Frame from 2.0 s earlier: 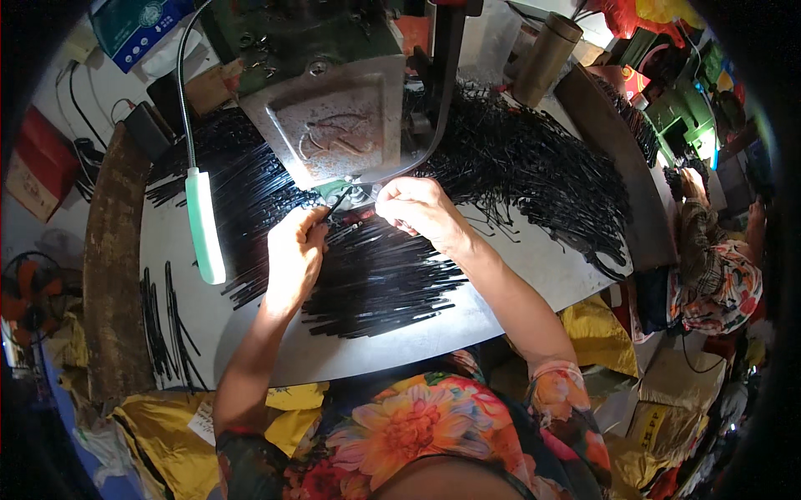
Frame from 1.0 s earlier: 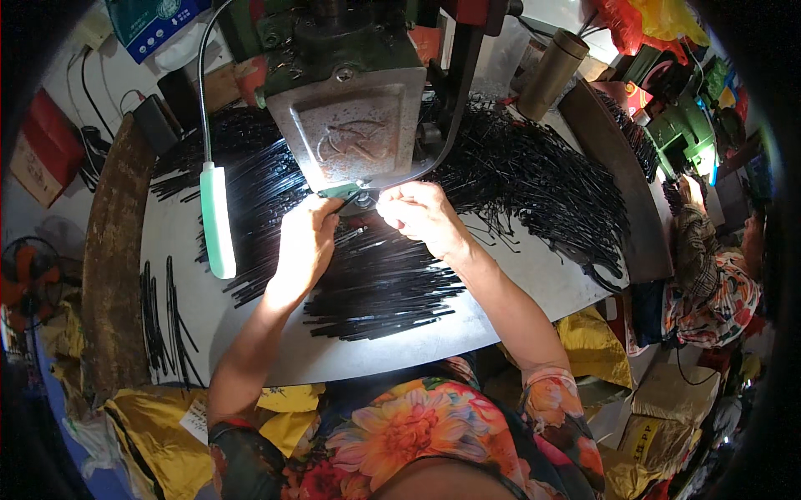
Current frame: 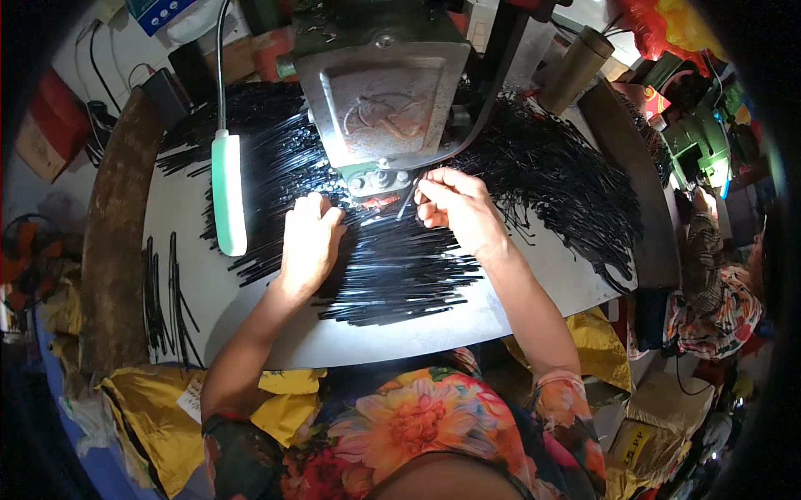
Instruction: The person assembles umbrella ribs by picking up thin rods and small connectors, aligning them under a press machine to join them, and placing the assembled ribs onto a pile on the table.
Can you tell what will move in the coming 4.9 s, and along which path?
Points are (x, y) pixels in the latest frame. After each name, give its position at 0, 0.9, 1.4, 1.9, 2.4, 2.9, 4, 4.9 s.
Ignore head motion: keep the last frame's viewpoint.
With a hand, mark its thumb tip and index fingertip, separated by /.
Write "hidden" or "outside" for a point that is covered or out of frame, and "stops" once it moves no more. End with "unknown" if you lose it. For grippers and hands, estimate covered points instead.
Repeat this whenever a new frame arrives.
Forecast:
black hinged umbrella rib: (390, 200) (395, 185) (358, 192) (357, 187) (359, 185) (357, 187) (322, 215) (358, 232)
left hand: (341, 229)/(339, 219) (358, 223)/(356, 215) (355, 202)/(353, 195) (353, 197)/(352, 178) (359, 198)/(358, 176) (357, 196)/(356, 175) (321, 223)/(316, 239) (368, 242)/(359, 251)
right hand: (426, 184)/(422, 188) (425, 182)/(415, 181) (420, 175)/(412, 176) (418, 177)/(410, 174) (418, 176)/(411, 172) (417, 173)/(412, 167) (426, 190)/(426, 195) (393, 197)/(389, 204)

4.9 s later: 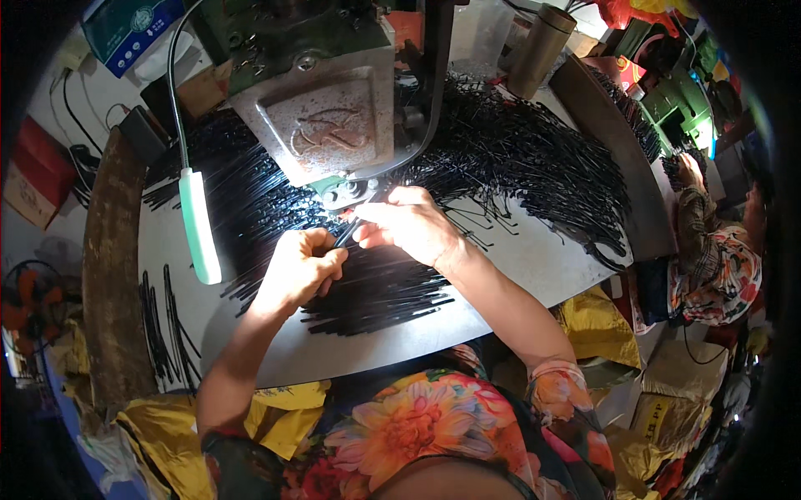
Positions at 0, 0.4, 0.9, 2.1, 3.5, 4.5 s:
black hinged umbrella rib: (337, 245) (361, 188) (353, 183) (362, 202) (312, 270) (321, 267)
thin black wire rod: hidden hidden hidden (512, 189) (527, 167) (434, 245)
left hand: (348, 254)/(340, 264) (376, 254)/(373, 238) (316, 183)/(329, 189) (311, 195)/(322, 198) (316, 232)/(321, 230) (334, 220)/(335, 226)
right hand: (366, 206)/(364, 213) (405, 171)/(394, 173) (400, 162)/(387, 167) (508, 194)/(508, 178) (498, 166)/(512, 153) (395, 193)/(393, 198)

